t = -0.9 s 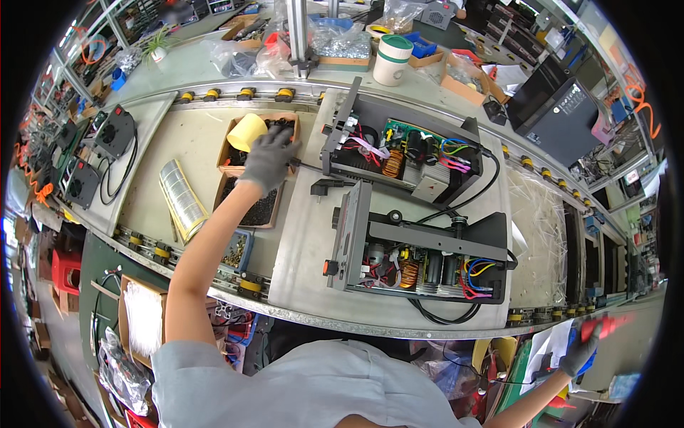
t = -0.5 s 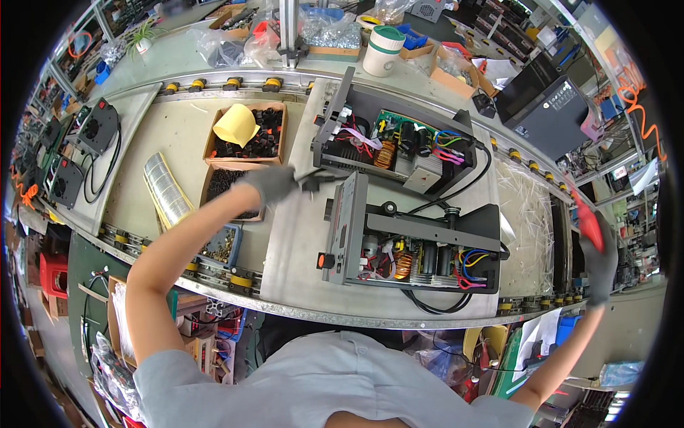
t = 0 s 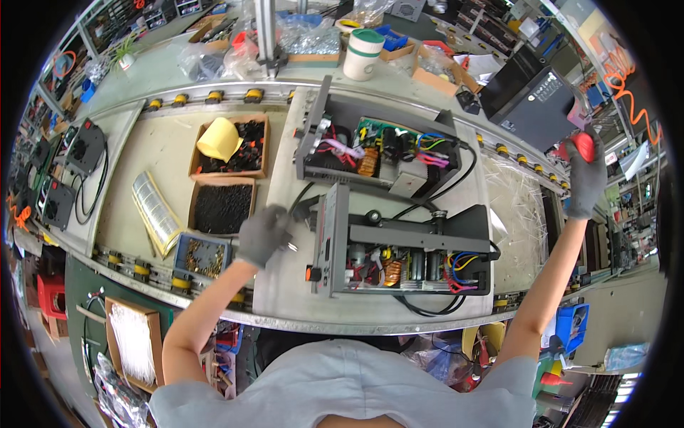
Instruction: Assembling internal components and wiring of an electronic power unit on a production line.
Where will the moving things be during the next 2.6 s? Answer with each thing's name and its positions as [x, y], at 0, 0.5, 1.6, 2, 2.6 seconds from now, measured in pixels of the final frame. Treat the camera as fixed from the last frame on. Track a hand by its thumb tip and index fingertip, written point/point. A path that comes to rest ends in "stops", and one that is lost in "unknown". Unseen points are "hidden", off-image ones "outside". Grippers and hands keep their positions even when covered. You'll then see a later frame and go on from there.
red glue squeeze bottle: [581, 147] [481, 115] [457, 109] [356, 95] [346, 108]
left hand: [290, 219]/[282, 214] [346, 174]/[350, 157] [336, 126]/[336, 115] [309, 168]/[298, 137] [309, 158]/[303, 138]
right hand: [580, 143]/[590, 130] [482, 109]/[502, 84] [450, 97]/[464, 77] [343, 101]/[346, 75] [337, 112]/[337, 90]

